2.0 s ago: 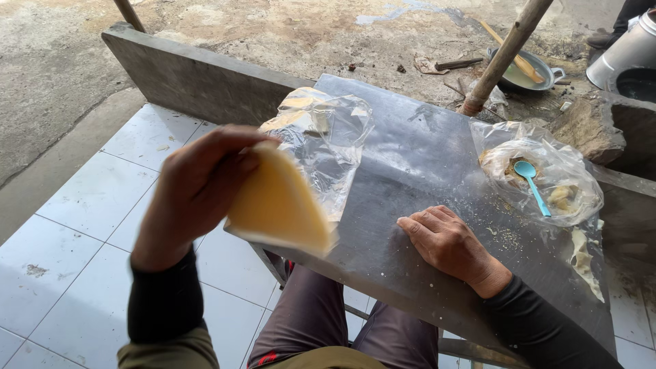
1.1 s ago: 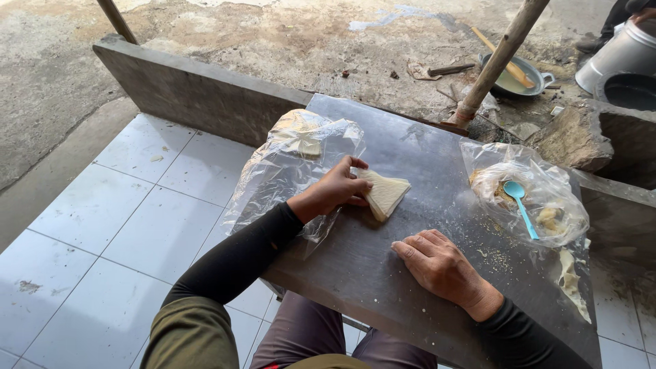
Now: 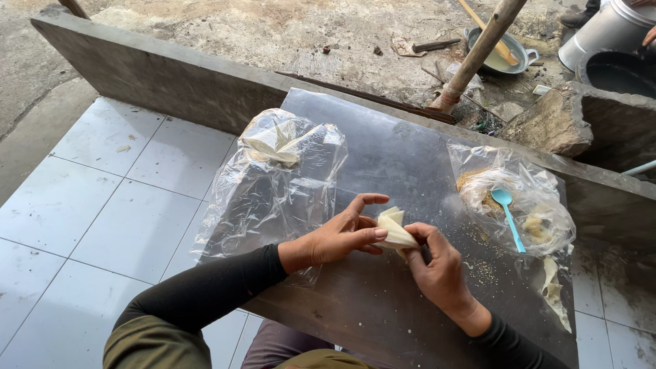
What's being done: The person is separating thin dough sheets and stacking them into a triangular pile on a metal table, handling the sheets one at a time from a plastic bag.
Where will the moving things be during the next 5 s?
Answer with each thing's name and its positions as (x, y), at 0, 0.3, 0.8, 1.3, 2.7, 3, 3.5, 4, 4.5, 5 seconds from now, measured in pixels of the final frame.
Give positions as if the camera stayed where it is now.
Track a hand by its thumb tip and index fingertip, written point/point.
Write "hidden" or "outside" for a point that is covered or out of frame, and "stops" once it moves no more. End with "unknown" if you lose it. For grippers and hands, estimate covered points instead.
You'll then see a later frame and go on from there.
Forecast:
stack of triangular dough sheets: (394, 232) (410, 233) (413, 228) (400, 233) (386, 233) (386, 232) (389, 242) stops
thin triangular dough sheet: hidden hidden hidden hidden hidden hidden (401, 229) (414, 226) (454, 166) (410, 142)
left hand: (381, 232)/(386, 199) (376, 215)/(381, 195) (383, 237)/(383, 237) (386, 238)/(379, 216) (375, 219)/(389, 221) (374, 221)/(388, 220) (382, 225)/(390, 223) (384, 236)/(387, 217) stops
right hand: (404, 245)/(409, 230) (428, 234)/(418, 226) (431, 232)/(425, 220) (414, 248)/(412, 231) (389, 269)/(390, 247) (393, 258)/(395, 240) (410, 244)/(408, 233) (426, 234)/(427, 216) (464, 173)/(464, 172) (416, 157)/(414, 152)

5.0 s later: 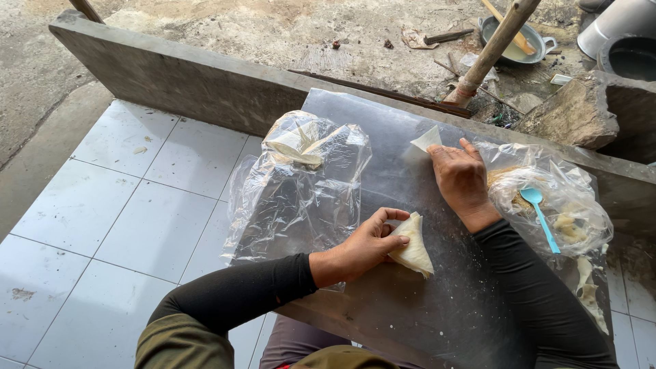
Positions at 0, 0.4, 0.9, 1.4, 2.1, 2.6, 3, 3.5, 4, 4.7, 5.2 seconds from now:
thin triangular dough sheet: (427, 140) (415, 149) stops
thin triangular dough sheet: hidden hidden hidden hidden (419, 236) (414, 242) (427, 246) (466, 149) (413, 155) (414, 150) (415, 163)
left hand: (406, 239)/(407, 218) (407, 238)/(408, 219) (396, 224)/(406, 215) (397, 228)/(405, 217) (404, 235)/(406, 217) (405, 240)/(406, 217) (409, 242)/(409, 217) stops
right hand: (434, 155)/(431, 150) (423, 165)/(418, 156) (429, 194)/(427, 180) (419, 256)/(419, 241) (433, 243)/(429, 238) (417, 267)/(418, 237) (434, 241)/(425, 234) (478, 146)/(477, 144) (418, 171)/(415, 162) (415, 166)/(416, 155) (435, 156)/(433, 148)

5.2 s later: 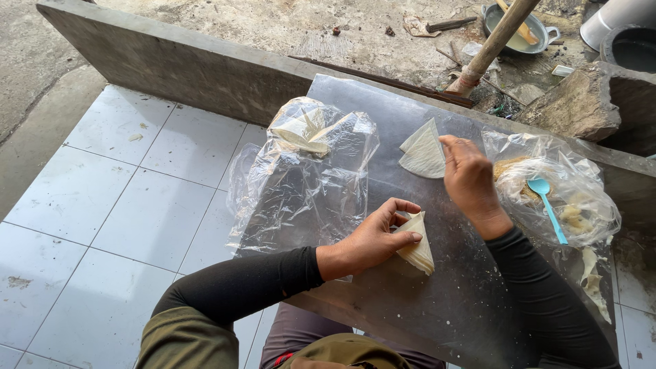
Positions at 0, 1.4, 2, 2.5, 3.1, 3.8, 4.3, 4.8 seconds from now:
stack of triangular dough sheets: (416, 245) (417, 238) (412, 231) (414, 240) (412, 240) (415, 241) (419, 246) (420, 247)
thin triangular dough sheet: hidden hidden hidden (424, 223) (424, 225) (429, 152) stops
left hand: (418, 236)/(419, 211) (411, 226)/(414, 205) (405, 219)/(409, 203) (409, 218)/(410, 202) (412, 228)/(406, 201) (414, 233)/(413, 208) (418, 238)/(417, 212) (418, 239)/(418, 214)
right hand: (442, 148)/(440, 140) (433, 174)/(429, 163) (421, 248)/(420, 220) (433, 227)/(423, 218) (428, 232)/(422, 218) (437, 157)/(440, 147) (426, 173)/(420, 155) (420, 172)/(416, 156)

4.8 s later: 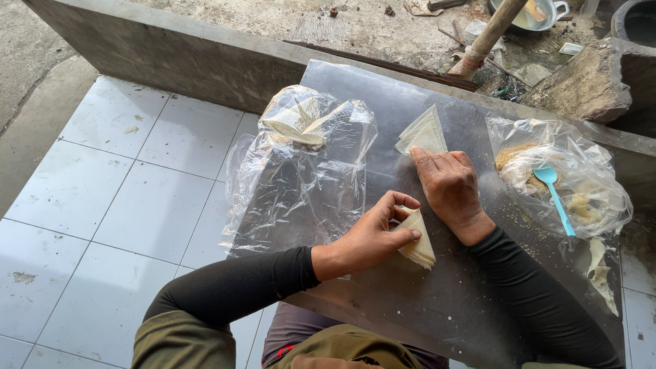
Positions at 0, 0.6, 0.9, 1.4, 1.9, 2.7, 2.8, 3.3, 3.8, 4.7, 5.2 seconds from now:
stack of triangular dough sheets: (418, 242) (416, 232) (411, 228) (414, 237) (410, 234) (416, 239) (416, 240) (416, 242) (416, 243) (415, 230) (413, 242)
thin triangular dough sheet: hidden hidden hidden (414, 220) (416, 226) (427, 148) (424, 150) (418, 153) (419, 157) stops
left hand: (417, 233)/(416, 207) (411, 222)/(411, 200) (403, 215)/(410, 199) (409, 218)/(408, 198) (413, 223)/(408, 196) (417, 231)/(414, 203) (416, 233)/(416, 204) (417, 235)/(416, 207) (418, 235)/(416, 206) (406, 213)/(410, 200) (408, 219)/(409, 200)
right hand: (418, 164)/(414, 147) (442, 176)/(439, 165) (423, 243)/(419, 214) (431, 232)/(423, 217) (427, 243)/(420, 221) (435, 159)/(437, 149) (432, 165)/(431, 153) (423, 177)/(419, 158) (416, 175)/(415, 154) (424, 243)/(427, 214) (439, 228)/(428, 217)

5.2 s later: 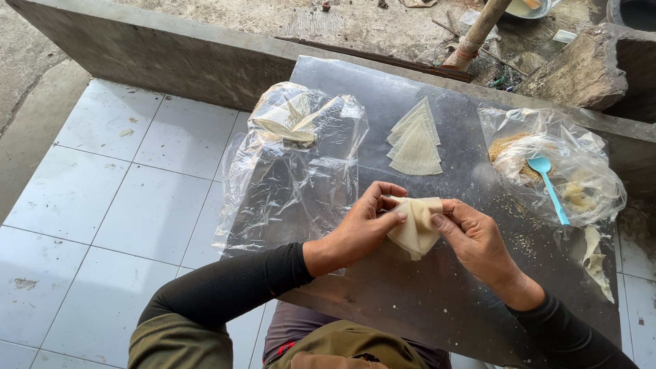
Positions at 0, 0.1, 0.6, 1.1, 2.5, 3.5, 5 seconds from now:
thin triangular dough sheet: (422, 214) (423, 220) (431, 213) (422, 154) (446, 162) (419, 157) (418, 169)
left hand: (403, 213)/(404, 194) (404, 208)/(403, 194) (406, 224)/(406, 198) (412, 230)/(414, 206) (414, 234)/(417, 210) (412, 235)/(415, 213) (403, 215)/(411, 202)
right hand: (435, 221)/(424, 210) (428, 228)/(421, 215) (443, 206)/(435, 198) (437, 166)/(433, 154) (473, 157)/(478, 152) (427, 168)/(426, 157) (419, 254)/(420, 225)

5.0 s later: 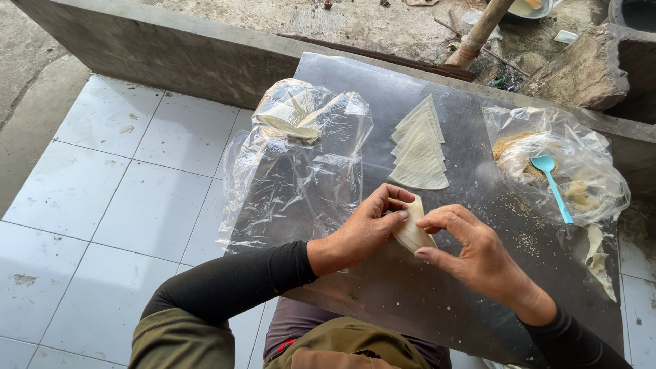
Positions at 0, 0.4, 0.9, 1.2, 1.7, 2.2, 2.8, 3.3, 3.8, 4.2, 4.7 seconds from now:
stack of triangular dough sheets: (413, 229) (419, 237) (413, 243) (413, 246) (412, 248) (413, 253) (413, 253) (414, 265) (410, 277) (409, 265) (396, 258)
thin triangular dough sheet: hidden (425, 220) (446, 205) (450, 205) (443, 199) (469, 191) (463, 194) (419, 204) (417, 223) (438, 211) (434, 213)
left hand: (405, 213)/(413, 200) (411, 224)/(414, 201) (415, 226)/(417, 208) (417, 231)/(421, 215) (416, 231)/(421, 217) (420, 236)/(425, 223) (420, 236)/(424, 224) (419, 250)/(434, 231) (420, 257)/(437, 221) (418, 249)/(431, 215) (421, 231)/(427, 219)
right hand: (421, 252)/(422, 223) (438, 229)/(436, 216) (464, 209)/(467, 184) (475, 199)/(476, 182) (460, 210)/(468, 200) (491, 183)/(484, 178) (485, 189)/(477, 183) (441, 232)/(439, 219) (423, 261)/(413, 248) (452, 239)/(445, 226) (436, 241)/(426, 232)

